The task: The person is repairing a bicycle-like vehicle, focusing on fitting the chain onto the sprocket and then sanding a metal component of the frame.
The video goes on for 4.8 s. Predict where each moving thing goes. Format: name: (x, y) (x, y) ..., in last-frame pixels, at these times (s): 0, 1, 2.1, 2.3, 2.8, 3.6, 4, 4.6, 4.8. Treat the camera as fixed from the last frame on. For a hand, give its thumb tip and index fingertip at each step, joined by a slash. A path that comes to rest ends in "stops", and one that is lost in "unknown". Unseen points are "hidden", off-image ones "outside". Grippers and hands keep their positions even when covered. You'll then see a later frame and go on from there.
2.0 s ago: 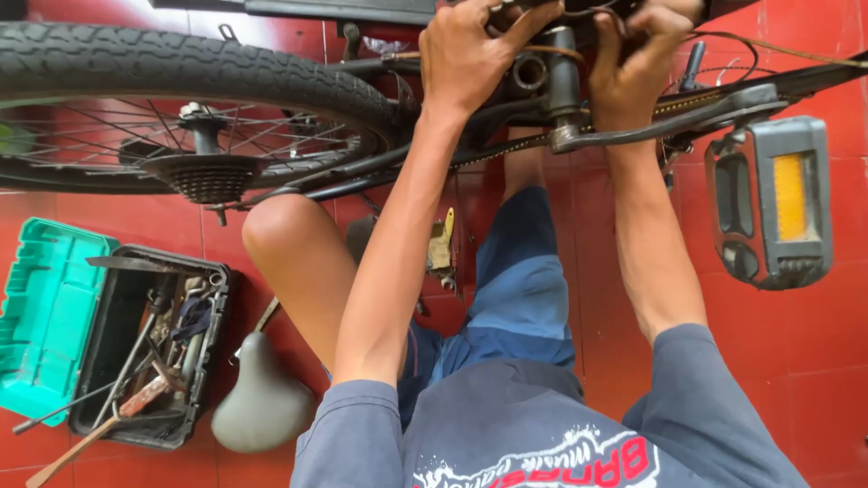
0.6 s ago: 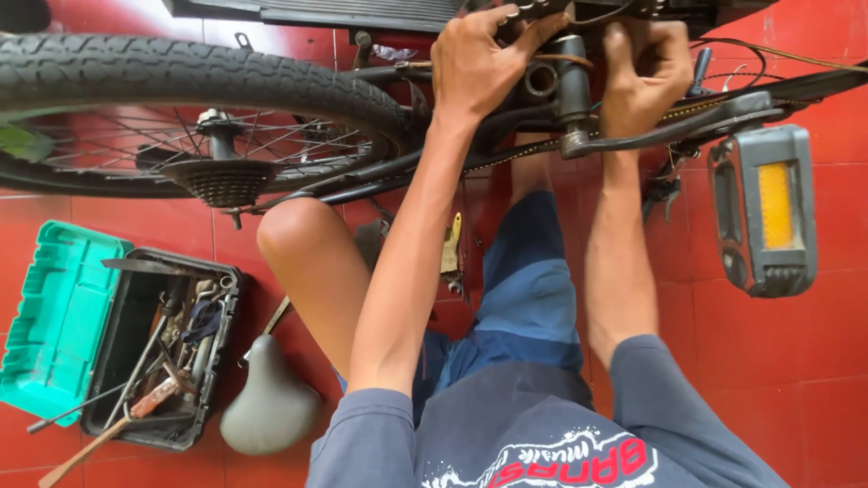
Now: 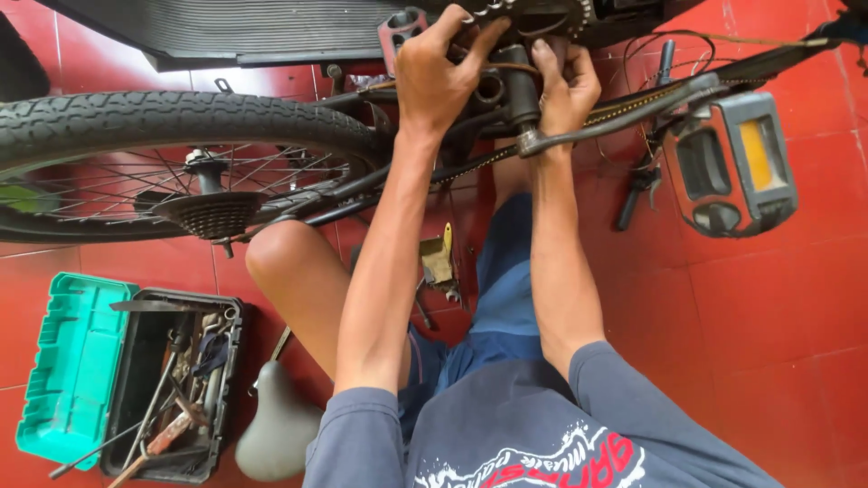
small brown piece of sandpaper: (559, 52) (555, 53) (568, 49) (560, 51) (559, 34) (542, 27) (540, 18) (545, 16) (550, 23)
toothed chainring with cranks and pedals: (532, 16) (513, 38) (535, 26) (534, 24) (526, 18) (521, 15) stops
left hand: (501, 28)/(479, 33) (496, 32)/(471, 53) (494, 26)/(491, 42) (495, 25)/(492, 36) (492, 24)/(477, 44) (480, 20)/(468, 45) (482, 20)/(470, 45) (484, 23)/(467, 43) (483, 21)/(458, 52)
right hand: (543, 43)/(550, 62) (539, 45)/(548, 68) (553, 44)/(558, 66) (544, 45)/(548, 57) (540, 18)/(556, 48) (531, 26)/(551, 43) (531, 18)/(546, 33) (538, 25)/(534, 18) (546, 29)/(540, 21)

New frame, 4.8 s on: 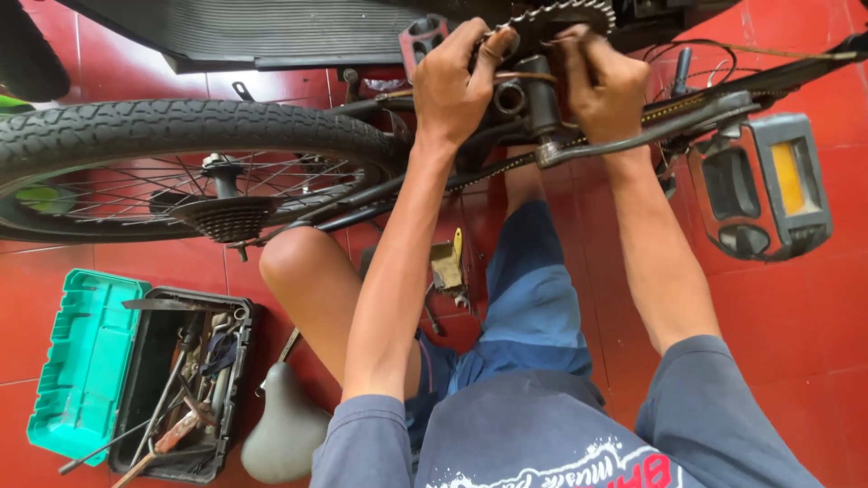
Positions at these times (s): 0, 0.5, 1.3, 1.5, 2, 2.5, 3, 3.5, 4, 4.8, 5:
small brown piece of sandpaper: (572, 37) (572, 33) (571, 42) (584, 66) (582, 64) (609, 64) (594, 63) (589, 46) (593, 45) (563, 60) (561, 64)
left hand: (505, 35)/(478, 65) (505, 34)/(493, 54) (499, 35)/(500, 30) (504, 35)/(486, 64) (503, 35)/(487, 58) (502, 37)/(485, 61) (501, 34)/(482, 60) (476, 52)/(479, 62) (481, 49)/(468, 76) (505, 38)/(487, 55) (506, 37)/(492, 49)
right hand: (568, 42)/(562, 34) (550, 20)/(571, 58) (552, 22)/(559, 49) (563, 61)/(560, 66) (557, 49)/(568, 55) (595, 57)/(599, 74) (578, 44)/(589, 59) (573, 36)/(582, 49) (579, 33)/(595, 54) (581, 43)/(596, 53) (577, 51)/(594, 57)

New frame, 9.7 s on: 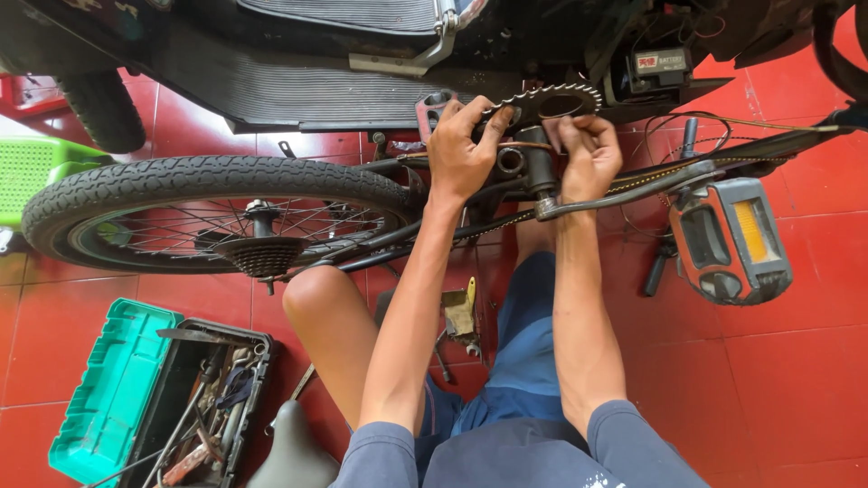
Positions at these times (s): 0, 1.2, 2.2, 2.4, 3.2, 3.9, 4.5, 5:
small brown piece of sandpaper: (555, 131) (555, 132) (557, 132) (556, 130) (561, 132) (554, 133) (589, 147) (572, 135)
right hand: (568, 120)/(579, 121) (566, 121)/(575, 121) (570, 122)/(580, 122) (570, 121)/(580, 120) (571, 120)/(580, 120) (560, 122)/(572, 122) (612, 119)/(593, 125) (588, 114)/(576, 132)

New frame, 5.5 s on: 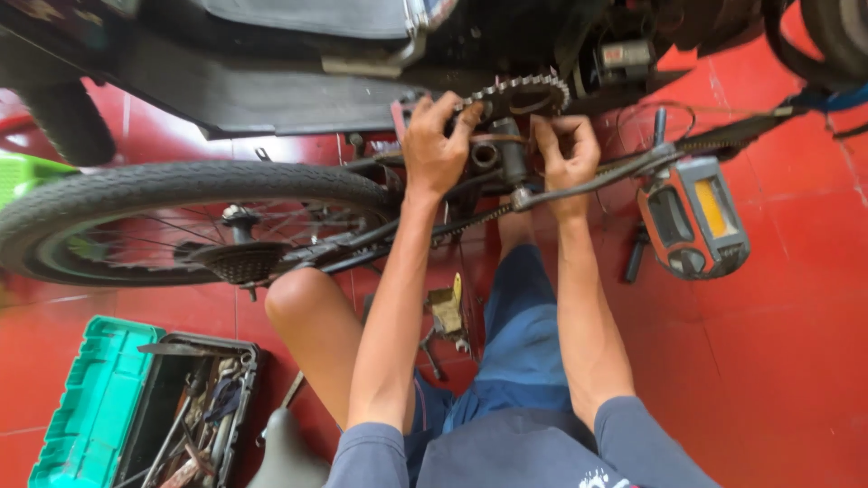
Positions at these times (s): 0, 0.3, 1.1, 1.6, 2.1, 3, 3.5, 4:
small brown piece of sandpaper: (540, 130) (538, 121) (530, 106) (528, 107) (568, 142) (531, 117) (525, 124) (526, 123)
right hand: (539, 121)/(543, 128) (533, 121)/(535, 119) (531, 99)/(569, 102) (526, 105)/(566, 107) (577, 141)/(578, 137) (528, 114)/(546, 121) (525, 115)/(540, 118) (532, 114)/(535, 127)

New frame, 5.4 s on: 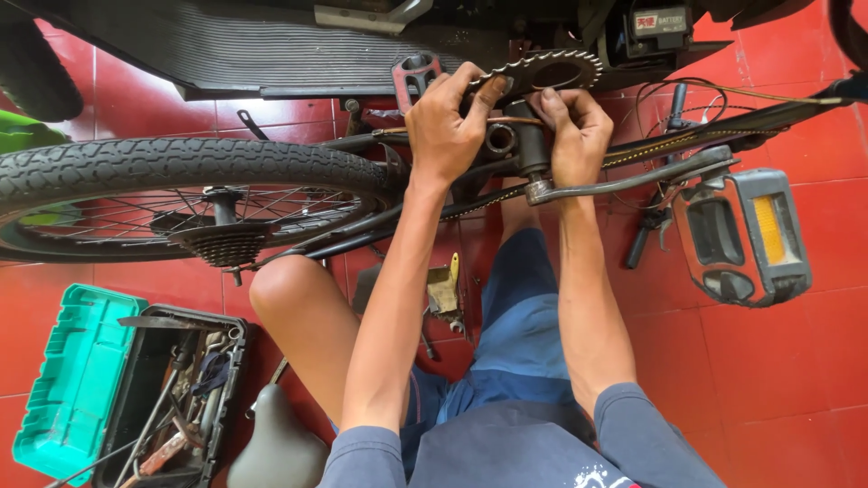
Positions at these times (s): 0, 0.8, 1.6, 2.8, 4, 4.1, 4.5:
left hand: (499, 81)/(485, 95) (497, 80)/(483, 97) (500, 79)/(486, 95) (529, 134)/(531, 106) (546, 140)/(541, 101) (546, 141)/(540, 102) (532, 141)/(526, 113)
right hand: (548, 92)/(546, 106) (574, 88)/(564, 95) (551, 88)/(540, 93) (549, 95)/(547, 94) (561, 97)/(554, 98) (555, 93)/(547, 98) (566, 93)/(558, 89)

